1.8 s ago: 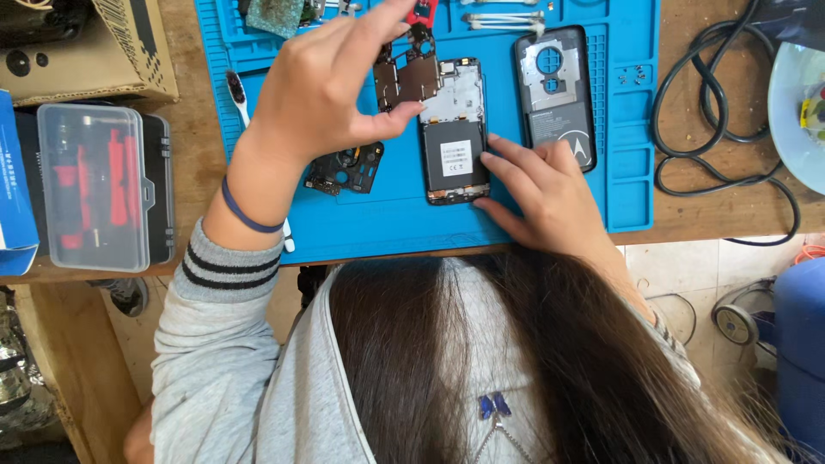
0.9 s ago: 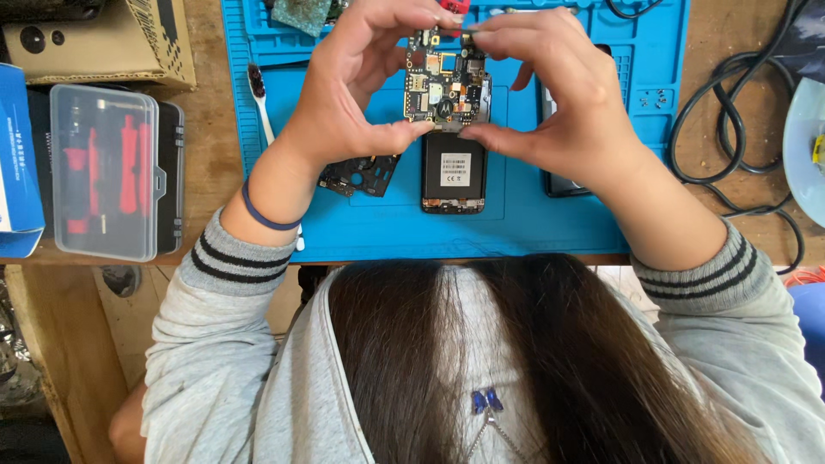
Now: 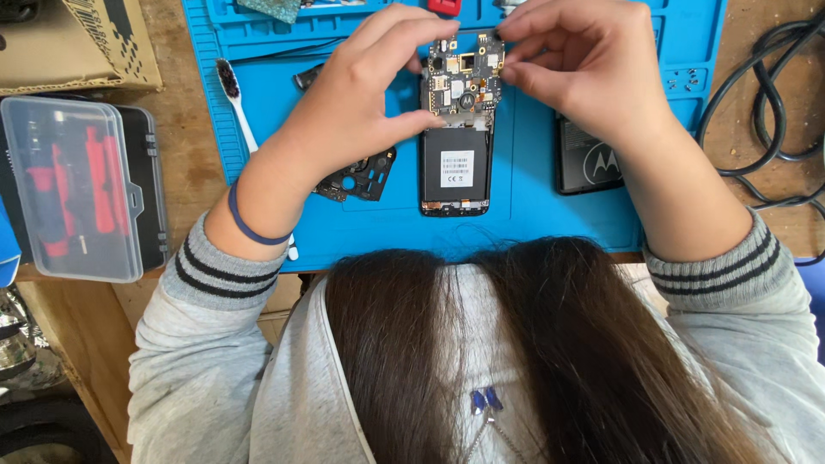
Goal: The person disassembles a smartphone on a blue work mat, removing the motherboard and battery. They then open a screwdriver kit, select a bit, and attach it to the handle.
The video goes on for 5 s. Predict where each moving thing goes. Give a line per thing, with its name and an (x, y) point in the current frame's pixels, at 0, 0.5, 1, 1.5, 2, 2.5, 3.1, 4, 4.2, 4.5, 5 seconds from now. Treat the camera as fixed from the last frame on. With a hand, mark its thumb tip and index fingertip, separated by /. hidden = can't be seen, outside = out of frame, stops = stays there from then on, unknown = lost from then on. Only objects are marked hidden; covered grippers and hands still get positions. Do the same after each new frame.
phone motherboard: (463, 77) (458, 83) (456, 89) (457, 91) stops
left hand: (441, 120)/(454, 31) (422, 109)/(449, 34) (421, 115)/(446, 46) (422, 114)/(445, 49) (422, 115)/(444, 50) (430, 144)/(443, 47) (430, 131)/(441, 50) (430, 124)/(439, 61) (428, 122)/(436, 77) (428, 119)/(434, 72) (440, 123)/(436, 78)
right hand: (505, 74)/(510, 35) (496, 76)/(497, 44) (494, 85)/(490, 51) (490, 101)/(485, 55) (491, 101)/(482, 54) (487, 129)/(475, 51) (482, 130)/(469, 56) (491, 154)/(482, 101) (501, 147)/(491, 111) (506, 137)/(499, 118) (504, 150)/(505, 128)

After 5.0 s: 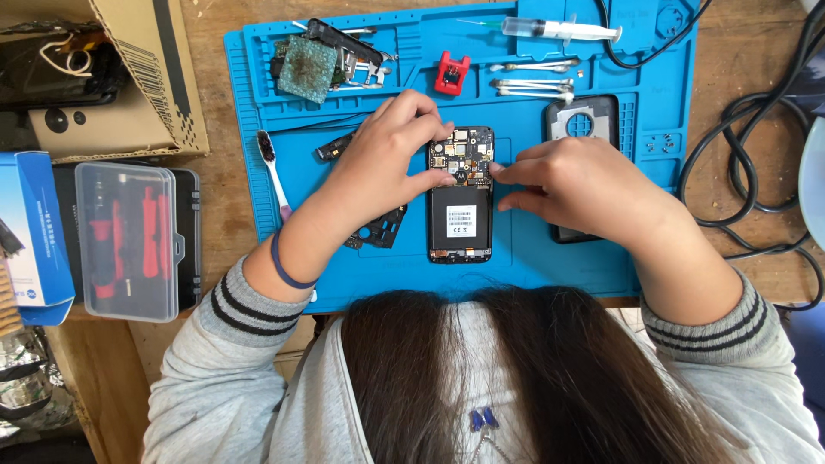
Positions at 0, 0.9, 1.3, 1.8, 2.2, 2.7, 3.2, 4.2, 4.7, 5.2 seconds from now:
left hand: (448, 179)/(444, 142) (449, 183)/(445, 132) (450, 183)/(447, 130) (439, 215)/(450, 128) (438, 216)/(447, 130) (440, 216)/(447, 128) (439, 216)/(448, 126) (438, 185)/(441, 126) (436, 182)/(436, 134) (444, 181)/(442, 126)
right hand: (505, 203)/(505, 184) (508, 206)/(471, 182) (503, 198)/(478, 189) (498, 176)/(477, 183) (484, 197)/(475, 199) (474, 196)/(466, 200) (477, 191)/(464, 198) (480, 183)/(478, 123) (476, 180)/(476, 124) (478, 181)/(476, 139)

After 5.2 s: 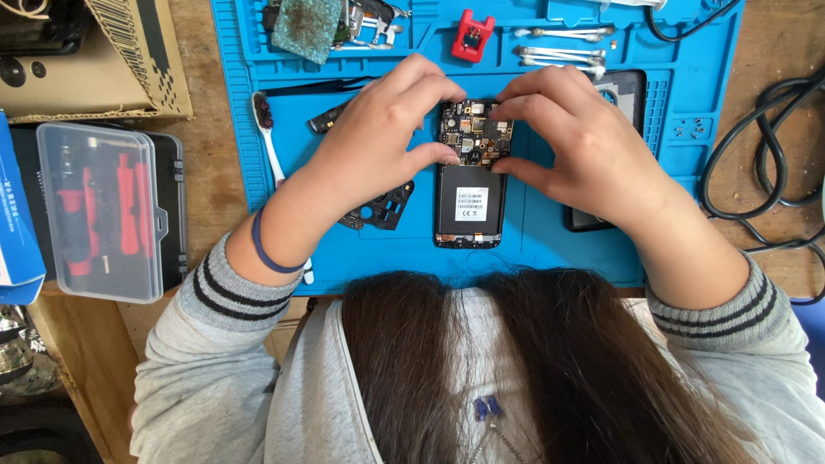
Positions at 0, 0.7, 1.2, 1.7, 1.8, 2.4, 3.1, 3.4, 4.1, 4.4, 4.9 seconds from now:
phone motherboard: (476, 133) (473, 139) (471, 140) (471, 139) (470, 140) (473, 142) (490, 151) (491, 151) (505, 137) (504, 144) (492, 142)
black plastic motherboard cover: (384, 206) (384, 206) (379, 204) (401, 212) stops
small silver camera module: hidden hidden hidden hidden hidden (367, 144) (443, 107) (464, 132) hidden hidden hidden
left hand: (457, 160)/(460, 99) (304, 151)/(297, 137) (371, 164)/(345, 161) (351, 177)/(349, 155) (344, 174)/(341, 156) (369, 153)/(350, 138) (451, 123)/(453, 104) (461, 133)/(470, 131) (472, 150)/(483, 138) (475, 142)/(479, 135) (471, 142)/(473, 129)
right hand: (496, 163)/(499, 116) (509, 122)/(515, 117) (507, 127)/(507, 120) (506, 127)/(506, 120) (505, 128)/(506, 122) (506, 129)/(508, 127) (513, 139)/(513, 130) (512, 138)/(514, 122) (495, 153)/(528, 118) (498, 150)/(524, 116) (512, 131)/(520, 109)

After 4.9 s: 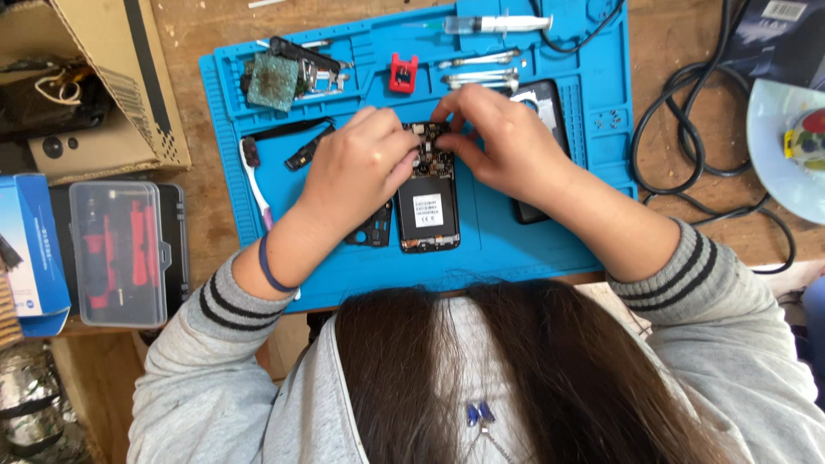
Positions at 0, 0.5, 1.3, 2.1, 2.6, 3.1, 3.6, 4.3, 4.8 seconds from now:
left hand: (413, 152)/(412, 141) (411, 147)/(411, 152) (405, 136)/(408, 147) (415, 143)/(412, 154) (418, 154)/(414, 125) (416, 150)/(416, 130) (426, 152)/(416, 135) (427, 150)/(418, 136) (420, 150)/(422, 141)
right hand: (443, 137)/(443, 118) (442, 149)/(443, 104) (437, 147)/(436, 109) (436, 152)/(436, 106) (435, 150)/(441, 110) (443, 152)/(443, 108) (437, 150)/(445, 112) (448, 157)/(448, 119) (436, 157)/(444, 123)

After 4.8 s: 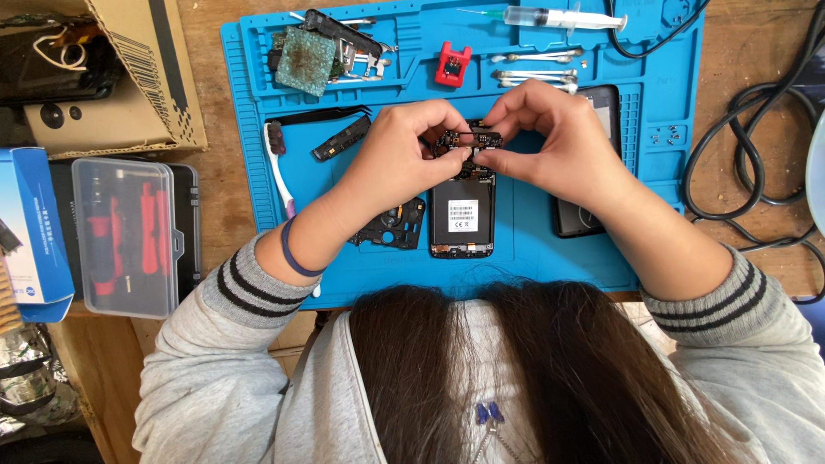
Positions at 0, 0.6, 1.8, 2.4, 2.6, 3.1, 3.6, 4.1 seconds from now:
phone motherboard: (469, 147) (468, 149) (463, 153) (464, 154) (463, 155) (460, 178) stops
tiny dark camera module: hidden hidden (349, 197) (386, 173) (401, 164) (444, 137) (464, 141) (469, 153)
left hand: (463, 152)/(467, 144) (464, 149)/(469, 145) (373, 185)/(354, 174) (339, 196)/(342, 192) (340, 193)/(340, 194) (439, 139)/(422, 134) (459, 151)/(458, 151) (456, 154)/(464, 150)
right hand: (479, 162)/(493, 125) (478, 156)/(518, 121) (475, 152)/(489, 124) (476, 153)/(487, 125) (478, 156)/(490, 126) (486, 166)/(500, 158) (483, 171)/(482, 151) (483, 146)/(480, 151)

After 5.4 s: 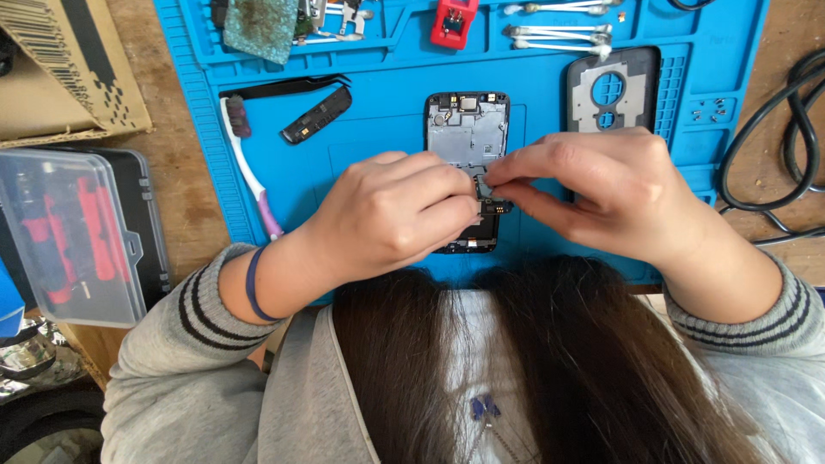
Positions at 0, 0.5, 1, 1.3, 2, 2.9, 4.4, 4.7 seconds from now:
left hand: (476, 200)/(461, 207) (489, 217)/(463, 203) (494, 215)/(472, 200) (493, 212)/(474, 198) (485, 204)/(488, 203) (488, 200)/(488, 197) (487, 203)/(491, 191) (481, 196)/(488, 193)
right hand: (499, 189)/(499, 175) (498, 199)/(489, 177) (503, 206)/(493, 179) (526, 191)/(501, 172) (539, 192)/(546, 188) (520, 207)/(543, 197) (506, 209)/(519, 199) (499, 207)/(503, 185)

